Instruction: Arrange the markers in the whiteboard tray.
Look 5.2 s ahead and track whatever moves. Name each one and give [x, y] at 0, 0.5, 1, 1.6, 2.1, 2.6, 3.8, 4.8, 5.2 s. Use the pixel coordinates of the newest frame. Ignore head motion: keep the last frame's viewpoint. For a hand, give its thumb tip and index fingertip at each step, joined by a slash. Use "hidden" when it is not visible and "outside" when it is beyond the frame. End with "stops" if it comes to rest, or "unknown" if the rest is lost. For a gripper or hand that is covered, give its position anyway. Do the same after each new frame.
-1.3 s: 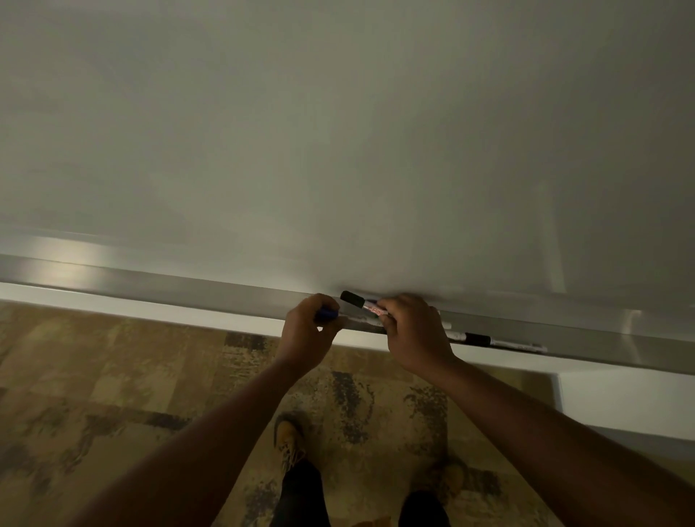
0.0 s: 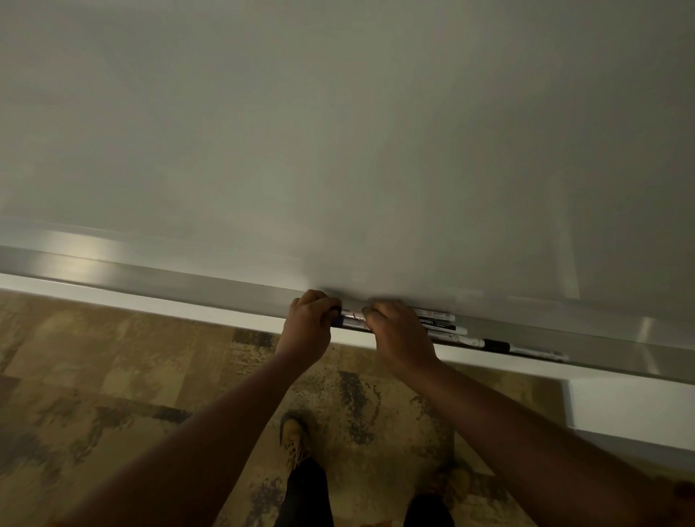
blue-capped marker: [420, 313] [420, 313] [420, 313] [420, 313] [420, 313] [420, 313] [420, 313] [518, 333] [523, 344]
green-capped marker: [431, 325] [431, 325] [431, 325] [431, 325] [431, 325] [434, 325] [446, 328] stops
left hand: [328, 311]/[338, 306] [334, 309]/[337, 303] [329, 314]/[329, 314] [332, 319]/[332, 307] [340, 319]/[345, 306] [350, 321]/[352, 313] [400, 333]/[401, 311] [461, 354]/[464, 333] [451, 348]/[458, 329]
right hand: [378, 329]/[369, 318] [383, 326]/[374, 323] [379, 325]/[370, 316] [375, 324]/[365, 318] [398, 331]/[385, 323] [442, 344]/[433, 329] [517, 361]/[512, 349] [527, 351]/[523, 345] [533, 359]/[526, 345]

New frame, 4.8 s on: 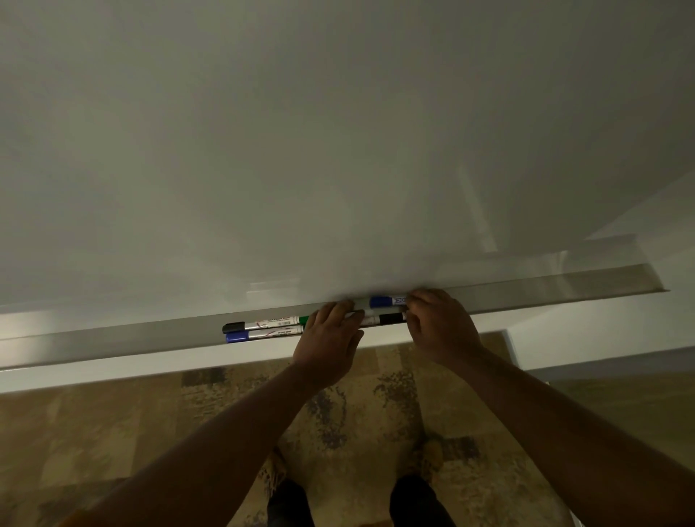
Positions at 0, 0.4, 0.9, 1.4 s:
left hand: [358, 334]/[359, 313] [348, 330]/[353, 312] [335, 330]/[348, 310] [328, 328]/[335, 309]

